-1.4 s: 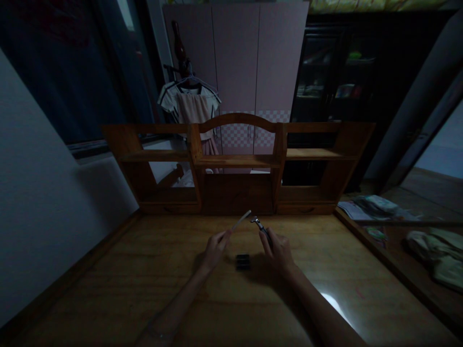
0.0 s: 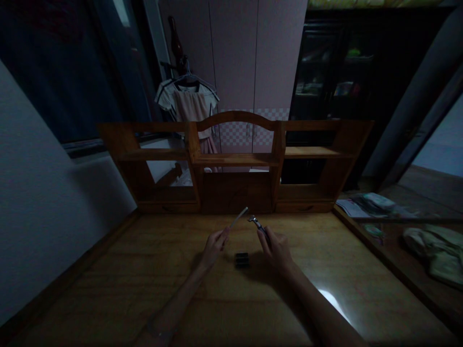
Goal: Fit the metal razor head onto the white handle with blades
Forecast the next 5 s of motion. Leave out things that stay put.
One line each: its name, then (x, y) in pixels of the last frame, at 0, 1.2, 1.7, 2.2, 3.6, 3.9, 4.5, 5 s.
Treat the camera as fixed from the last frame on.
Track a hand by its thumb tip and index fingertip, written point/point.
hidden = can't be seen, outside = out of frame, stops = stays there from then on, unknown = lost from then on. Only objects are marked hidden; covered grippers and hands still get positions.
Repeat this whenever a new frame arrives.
white toothbrush: (228, 228) (222, 226) (219, 249) (215, 277) (208, 283) stops
razor blade cartridge: (242, 254) (242, 254) (242, 254) (242, 254) (242, 254) (242, 255) (234, 228) (237, 230)
left hand: (228, 230)/(225, 243) (225, 229)/(226, 233) unknown
right hand: (261, 235)/(261, 236) (263, 226)/(261, 243) (262, 227)/(262, 243) (260, 229)/(262, 245) (263, 226)/(266, 238) (264, 225)/(266, 239) (260, 228)/(257, 224) (255, 231)/(253, 241)

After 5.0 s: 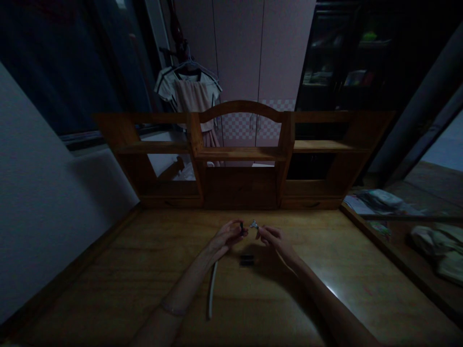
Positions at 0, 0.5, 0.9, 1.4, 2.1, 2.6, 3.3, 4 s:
metal razor handle: (263, 231) (260, 239) (260, 240) stops
razor blade cartridge: (242, 227) (245, 235) (246, 235) stops
left hand: (240, 228)/(242, 222) (244, 236)/(247, 228) (245, 236)/(248, 229) (245, 237)/(248, 230) (244, 235)/(247, 228) (244, 235)/(248, 229) (248, 239)/(249, 230) (247, 239)/(248, 231)
right hand: (262, 230)/(259, 239) (256, 237)/(261, 250) (256, 238)/(261, 250) (256, 238)/(261, 250) (255, 238)/(260, 250) (255, 238)/(259, 250) (257, 241)/(260, 252) (257, 237)/(257, 244)

